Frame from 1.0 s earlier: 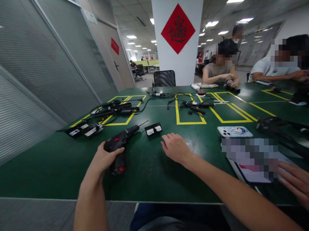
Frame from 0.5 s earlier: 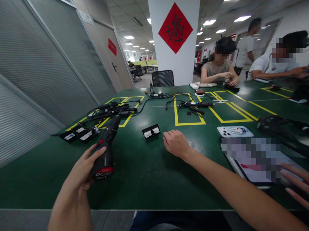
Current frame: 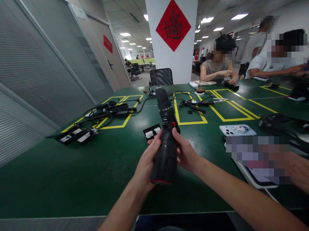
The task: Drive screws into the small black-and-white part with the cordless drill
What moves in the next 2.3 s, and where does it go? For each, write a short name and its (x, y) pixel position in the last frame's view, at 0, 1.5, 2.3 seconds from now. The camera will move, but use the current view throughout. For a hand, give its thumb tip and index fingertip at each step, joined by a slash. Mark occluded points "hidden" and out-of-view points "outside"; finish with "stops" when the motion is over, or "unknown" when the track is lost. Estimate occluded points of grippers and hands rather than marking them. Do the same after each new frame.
black and red cordless drill: (168, 132) (197, 125) (192, 125)
left hand: (161, 141)/(162, 131) (195, 168)/(190, 156) (200, 165)/(189, 147)
right hand: (173, 130)/(164, 139) (208, 132)/(210, 118) (214, 116)/(207, 115)

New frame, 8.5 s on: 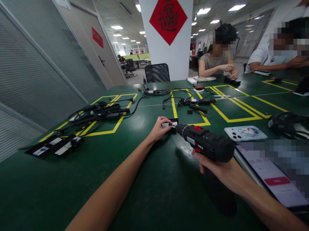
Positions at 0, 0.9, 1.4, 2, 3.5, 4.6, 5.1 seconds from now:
black and red cordless drill: (207, 146) (197, 148) (205, 147) stops
right hand: (197, 156)/(197, 163) (193, 163)/(189, 153) (196, 158)/(199, 170) (195, 159)/(201, 171) (196, 164)/(196, 170) (197, 160)/(200, 175) (197, 160)/(200, 174)

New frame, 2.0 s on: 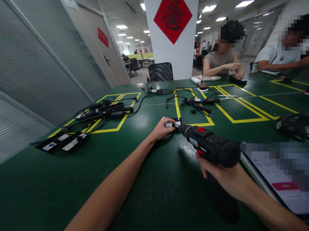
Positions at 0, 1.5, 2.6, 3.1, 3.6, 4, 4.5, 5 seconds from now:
right hand: (199, 159)/(204, 172) (200, 164)/(200, 170) (201, 160)/(204, 176) (201, 161)/(204, 175) (202, 161)/(202, 172) (203, 161)/(201, 172) (202, 163)/(203, 175) (202, 165)/(202, 171)

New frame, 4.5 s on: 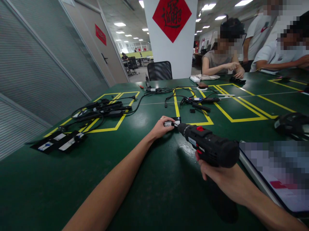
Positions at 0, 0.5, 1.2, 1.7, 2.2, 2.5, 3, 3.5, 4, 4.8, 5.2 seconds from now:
right hand: (201, 163)/(202, 174) (202, 164)/(201, 171) (201, 164)/(199, 169) (201, 164)/(200, 170) (202, 164)/(200, 168) (202, 164)/(199, 167) (201, 164)/(201, 170) (201, 163)/(200, 169) (201, 163)/(198, 167) (201, 164)/(197, 165) (201, 165)/(199, 169)

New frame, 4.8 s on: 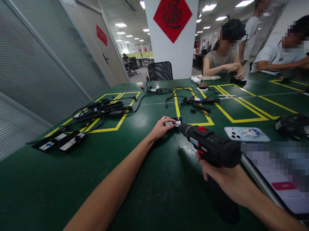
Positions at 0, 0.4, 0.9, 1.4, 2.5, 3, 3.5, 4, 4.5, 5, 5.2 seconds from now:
right hand: (202, 164)/(198, 165) (202, 165)/(200, 169) (201, 163)/(201, 169) (201, 163)/(202, 171) (201, 164)/(199, 167) (202, 164)/(199, 167) (201, 164)/(198, 166) (200, 164)/(198, 167) (201, 165)/(200, 168) (200, 164)/(201, 168) (200, 164)/(202, 170)

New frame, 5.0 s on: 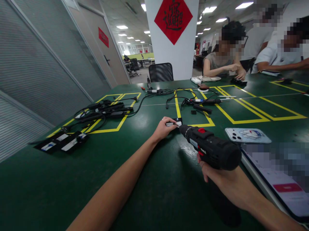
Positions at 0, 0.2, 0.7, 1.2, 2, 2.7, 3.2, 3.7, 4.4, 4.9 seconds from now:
right hand: (201, 165)/(202, 170) (201, 165)/(203, 171) (201, 165)/(202, 170) (202, 165)/(201, 170) (201, 165)/(199, 170) (201, 165)/(199, 169) (201, 165)/(199, 167) (202, 167)/(200, 169) (202, 167)/(198, 164) (202, 166)/(199, 167)

